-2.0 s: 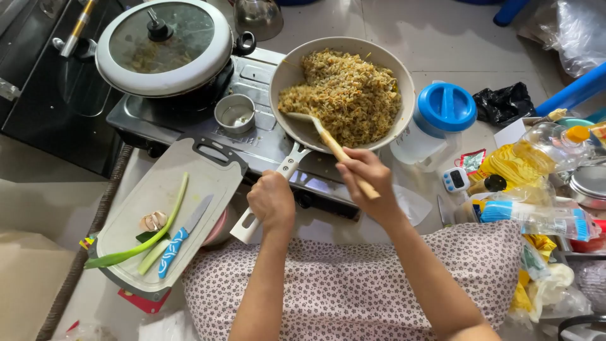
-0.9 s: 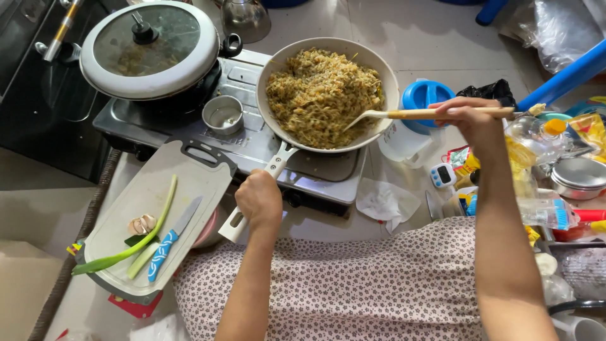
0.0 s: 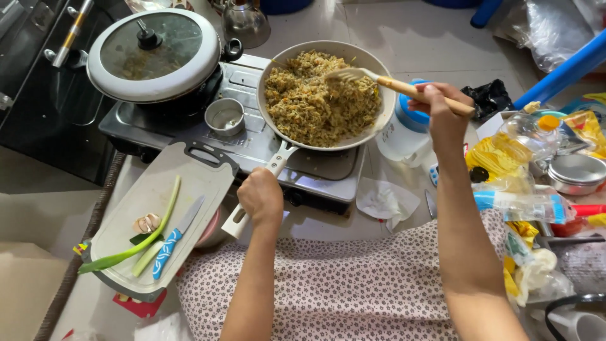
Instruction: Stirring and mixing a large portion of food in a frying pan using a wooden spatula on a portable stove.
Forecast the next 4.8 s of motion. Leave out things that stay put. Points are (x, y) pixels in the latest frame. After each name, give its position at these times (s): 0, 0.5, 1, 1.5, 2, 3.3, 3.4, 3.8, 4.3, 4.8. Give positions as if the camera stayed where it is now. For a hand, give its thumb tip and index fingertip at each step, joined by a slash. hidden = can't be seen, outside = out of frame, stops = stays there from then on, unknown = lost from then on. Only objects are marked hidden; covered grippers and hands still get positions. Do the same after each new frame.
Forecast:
slotted spatula with wooden handle: (398, 86) (379, 97) (404, 110) (371, 52) (359, 97) (357, 84) (348, 95) (365, 154) (401, 98) (357, 92)
right hand: (428, 88)/(418, 88) (400, 96)/(391, 96) (436, 114)/(424, 115) (391, 44)/(384, 47) (380, 104)/(374, 103) (379, 83)/(371, 82) (367, 101)/(359, 104) (379, 188)/(372, 181) (406, 108)/(404, 111) (376, 94)/(368, 95)

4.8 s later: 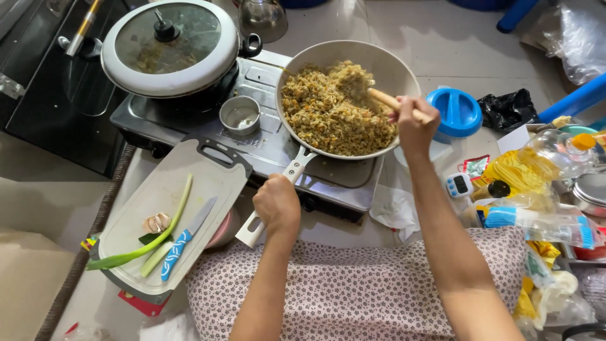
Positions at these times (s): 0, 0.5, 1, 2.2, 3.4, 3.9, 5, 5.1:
slotted spatula with wooden handle: (383, 98) (368, 159) (451, 164) (410, 170) (392, 165) (403, 135) (367, 114) (376, 123)
right hand: (403, 101)/(394, 101) (362, 189)/(362, 178) (462, 188)/(457, 182) (406, 193)/(402, 185) (411, 201)/(399, 198) (434, 161)/(425, 137) (394, 132)/(386, 120) (407, 146)/(402, 133)

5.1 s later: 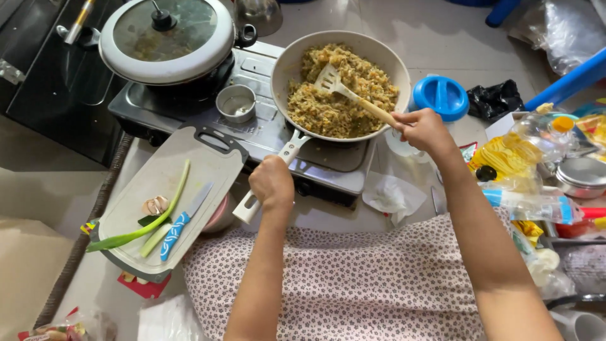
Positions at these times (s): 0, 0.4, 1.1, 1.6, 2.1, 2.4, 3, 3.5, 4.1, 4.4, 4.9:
slotted spatula with wooden handle: (367, 106) (403, 117) (340, 71) (364, 109) (314, 113) (351, 92) (370, 113) (341, 123) (377, 102) (396, 110) (310, 100)
right hand: (397, 128)/(392, 116) (435, 143)/(426, 129) (359, 88)/(356, 82) (410, 131)/(391, 112) (336, 134)/(334, 131) (379, 112)/(366, 100) (413, 137)/(401, 115) (367, 133)/(350, 128) (409, 124)/(408, 110) (430, 133)/(427, 119) (326, 117)/(321, 111)

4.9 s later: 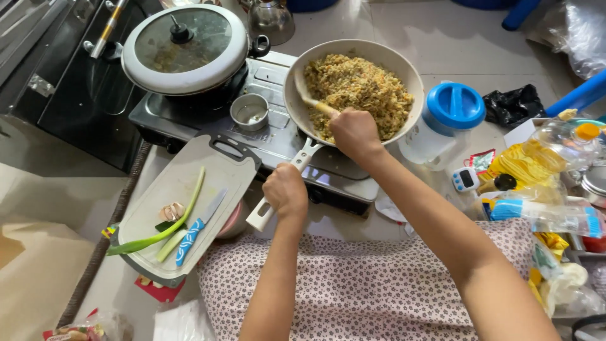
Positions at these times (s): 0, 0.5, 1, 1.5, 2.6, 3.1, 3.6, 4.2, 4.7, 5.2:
slotted spatula with wooden handle: (324, 108) (392, 98) (450, 121) (381, 135) (415, 82) (393, 122) (387, 166) (388, 167) (389, 162) (411, 146)
right hand: (340, 124)/(335, 119) (417, 117)/(412, 109) (495, 152)/(481, 133) (398, 149)/(392, 138) (423, 84)/(419, 80) (397, 127)/(393, 125) (391, 181)/(385, 177) (393, 184)/(387, 179) (394, 177)/(389, 173) (411, 156)/(406, 151)

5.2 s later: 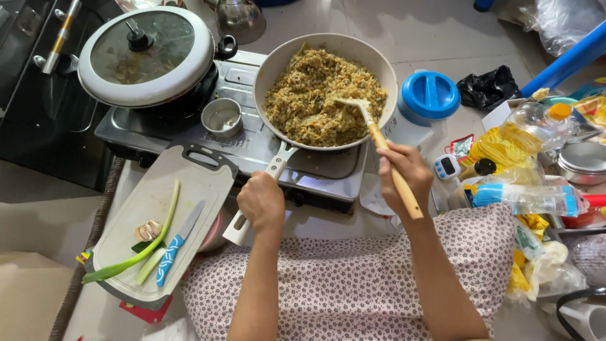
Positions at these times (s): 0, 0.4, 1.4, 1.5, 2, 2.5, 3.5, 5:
slotted spatula with wooden handle: (383, 146) (354, 113) (377, 71) (366, 81) (380, 142) (381, 56) (399, 129) (360, 118)
right hand: (383, 156)/(378, 152) (355, 118)/(348, 118) (390, 63)/(382, 65) (379, 80)/(371, 81) (381, 164)/(381, 161) (398, 50)/(390, 50) (403, 140)/(396, 139) (357, 120)/(353, 113)

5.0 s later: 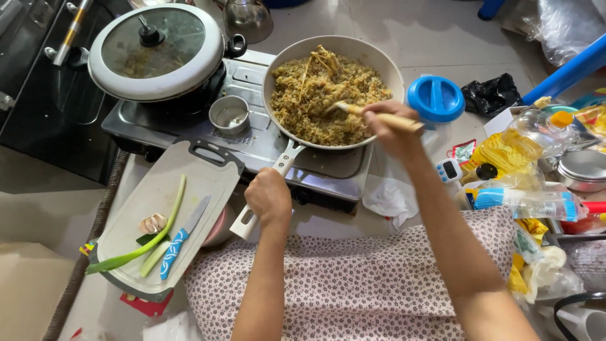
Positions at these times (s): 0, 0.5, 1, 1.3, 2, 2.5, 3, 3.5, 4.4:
slotted spatula with wooden handle: (369, 114) (389, 141) (407, 108) (387, 117) (344, 128) (311, 105) (394, 107) (296, 110) (390, 124)
right hand: (367, 115)/(363, 108) (412, 152)/(402, 142) (433, 137)/(430, 137) (411, 144)/(402, 155) (390, 126)/(376, 122) (332, 133)/(325, 118) (427, 130)/(419, 115) (309, 126)/(310, 122) (423, 146)/(414, 132)

